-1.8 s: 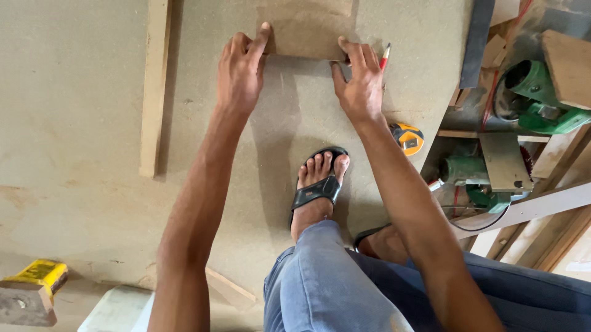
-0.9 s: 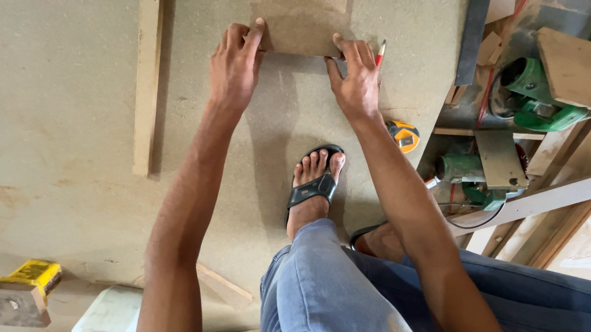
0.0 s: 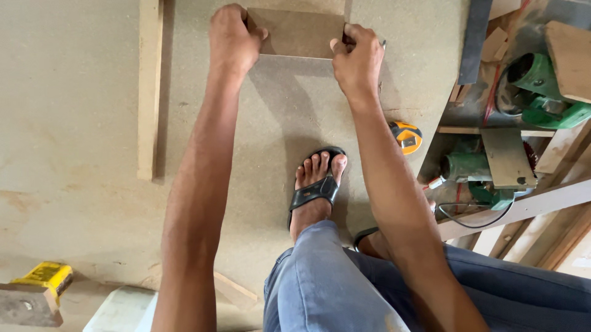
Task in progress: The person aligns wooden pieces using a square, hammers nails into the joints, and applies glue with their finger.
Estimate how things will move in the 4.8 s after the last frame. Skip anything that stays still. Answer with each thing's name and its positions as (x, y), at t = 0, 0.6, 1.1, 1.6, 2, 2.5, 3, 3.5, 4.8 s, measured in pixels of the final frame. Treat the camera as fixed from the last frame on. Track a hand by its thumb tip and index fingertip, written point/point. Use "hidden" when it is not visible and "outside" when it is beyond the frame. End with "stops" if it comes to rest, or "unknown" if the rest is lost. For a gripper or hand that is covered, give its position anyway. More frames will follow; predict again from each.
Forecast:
small rectangular MDF piece: (296, 34) (298, 30) (293, 34) (291, 38) (290, 38) (293, 34) (293, 30) (297, 30) (275, 23)
left hand: (263, 30)/(250, 26) (263, 25)/(253, 25) (259, 22)/(249, 14) (260, 31)/(233, 17) (258, 35)/(235, 28) (255, 27)/(242, 5) (267, 43)/(252, 25) (260, 50)/(255, 22) (249, 51)/(231, 24)
right hand: (335, 43)/(341, 35) (337, 38)/(342, 27) (331, 41)/(341, 30) (328, 43)/(338, 42) (326, 43)/(335, 45) (330, 41)/(339, 14) (332, 38)/(332, 27) (331, 63)/(335, 24) (294, 43)/(281, 5)

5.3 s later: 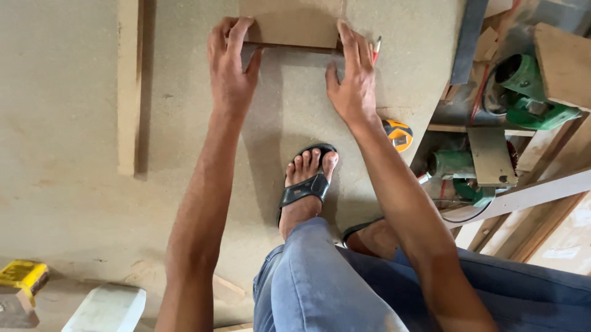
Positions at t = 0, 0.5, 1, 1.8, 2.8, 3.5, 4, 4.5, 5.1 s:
small rectangular MDF piece: (290, 28) (295, 31) (293, 32) (292, 35) stops
left hand: (259, 53)/(247, 21) (260, 48)/(254, 25) (258, 49)/(254, 28) (255, 57)/(251, 33) (257, 35)/(242, 35) (256, 33)/(242, 24) (249, 29)/(241, 22) (257, 37)/(238, 23) (260, 36)/(240, 29)
right hand: (336, 66)/(342, 26) (333, 61)/(336, 34) (326, 60)/(335, 36) (327, 64)/(332, 40) (328, 48)/(338, 28) (329, 49)/(337, 34) (328, 48)/(338, 31) (329, 51)/(336, 42) (330, 49)/(344, 26)

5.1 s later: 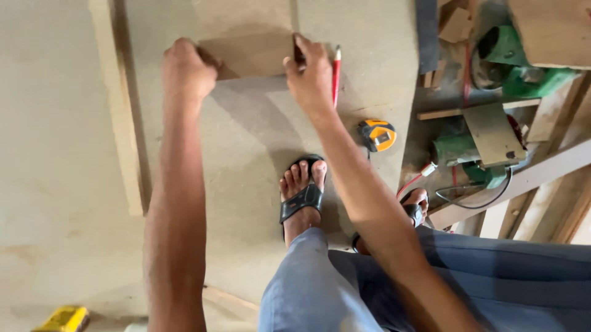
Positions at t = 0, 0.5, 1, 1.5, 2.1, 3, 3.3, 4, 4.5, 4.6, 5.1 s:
small rectangular MDF piece: (249, 56) (269, 54) outside outside (368, 6) (364, 13) (365, 13) (368, 8) outside outside (392, 3)
black metal try square: (427, 32) (427, 32) outside outside (380, 15) (378, 23) (376, 22) (378, 23) (398, 22) (402, 20) (402, 25)
green circular saw with wooden base and red blade: (526, 51) (526, 51) (526, 51) (526, 51) (526, 51) (526, 51) (526, 51) (526, 51) (502, 62) (501, 63) (557, 29)
left hand: (220, 58)/(201, 56) (232, 55)/(224, 56) (340, 16)/outside (364, 11)/outside (362, 35)/outside (364, 44)/outside (364, 43)/outside (368, 40)/outside (376, 34)/outside (378, 31)/outside (379, 37)/outside
right hand: (288, 58)/(298, 34) (307, 52)/(315, 41) outside outside (399, 76)/(421, 54) (403, 80)/(425, 55) (401, 81)/(423, 57) (417, 77)/(424, 62) (519, 96)/(503, 82) (517, 91)/(507, 76) outside

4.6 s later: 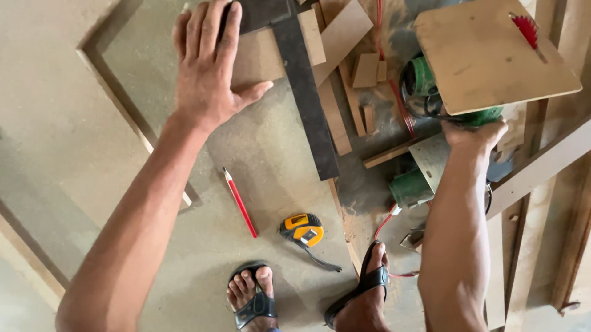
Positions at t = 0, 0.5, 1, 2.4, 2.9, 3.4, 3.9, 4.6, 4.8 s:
small rectangular MDF piece: (261, 55) (268, 59) (268, 35) hidden hidden (279, 21) (284, 29) (289, 31) (291, 33)
black metal try square: (297, 66) (302, 71) (304, 49) hidden hidden (321, 53) (321, 41) (324, 44) (324, 46)
green circular saw with wooden base and red blade: (476, 72) (519, 42) (438, 81) (408, 85) (402, 82) (419, 75) (426, 49) (423, 29) (421, 27)
left hand: (266, 86)/(232, 14) (271, 92)/(245, 12) (273, 61)/outside unknown
right hand: (500, 105)/(488, 86) (572, 34)/(569, 33) (464, 81)/(455, 81) (449, 66)/(438, 69) (444, 61)/(433, 70) (445, 62)/(435, 58) (440, 43)/(429, 48) (444, 22)/(432, 25) (450, 11)/(436, 21)

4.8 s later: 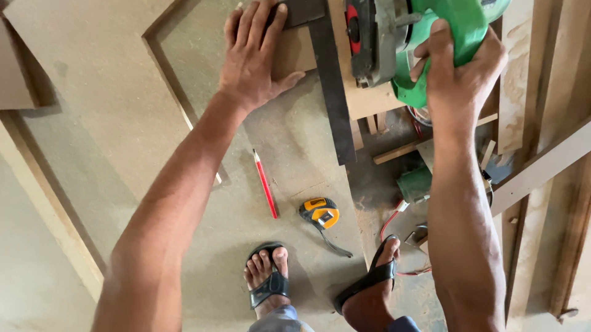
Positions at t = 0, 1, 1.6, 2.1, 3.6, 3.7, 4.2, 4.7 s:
small rectangular MDF piece: (295, 52) (292, 53) (293, 51) (274, 78) (218, 143) (216, 142) (219, 145) (218, 152)
black metal try square: (327, 61) (324, 61) (326, 61) (356, 38) (386, 96) stops
green circular saw with wooden base and red blade: (414, 37) (522, 16) (379, 215) stops
left hand: (301, 77)/(281, 4) (290, 83)/(266, 14) (303, 82)/(266, 14) (253, 95)/(240, 53) (205, 159)/(179, 148) (205, 161)/(178, 149) (204, 163)/(180, 152) (195, 156)/(184, 156)
right hand: (440, 23)/(429, 32) (504, 53)/(484, 55) (390, 125)/(406, 107) (364, 78)/(382, 40) (259, 153)/(240, 134) (258, 154)/(240, 136) (258, 157)/(244, 139) (251, 153)/(246, 142)

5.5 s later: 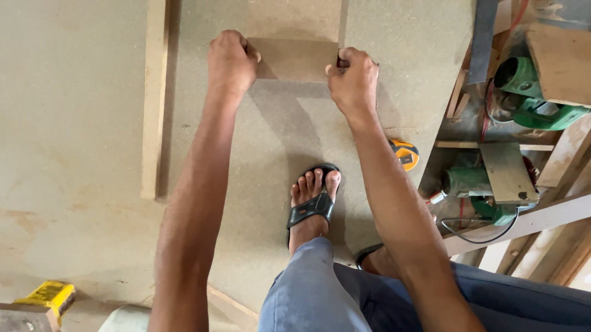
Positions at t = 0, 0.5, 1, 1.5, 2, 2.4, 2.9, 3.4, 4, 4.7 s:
small rectangular MDF piece: (293, 61) (292, 62) (289, 62) (289, 63) (284, 63) (284, 62) (284, 59) (286, 59) (279, 65) (247, 74)
large L-shaped MDF panel: (295, 18) (295, 18) (295, 18) (295, 18) (295, 18) (295, 18) (295, 18) (295, 18) (295, 18) outside
left hand: (254, 49)/(249, 52) (255, 53)/(247, 53) (251, 55)/(245, 57) (249, 61)/(242, 61) (245, 64)/(241, 66) (246, 64)/(241, 64) (245, 62)/(240, 62) (244, 55)/(237, 48) (235, 68)/(229, 54) (201, 28)/(228, 43)
right hand: (331, 67)/(336, 61) (329, 67)/(336, 61) (327, 71)/(337, 60) (339, 80)/(339, 63) (324, 84)/(333, 68) (324, 82)/(332, 69) (319, 84)/(339, 52) (316, 77)/(334, 53) (314, 65)/(322, 73) (293, 64)/(267, 18)

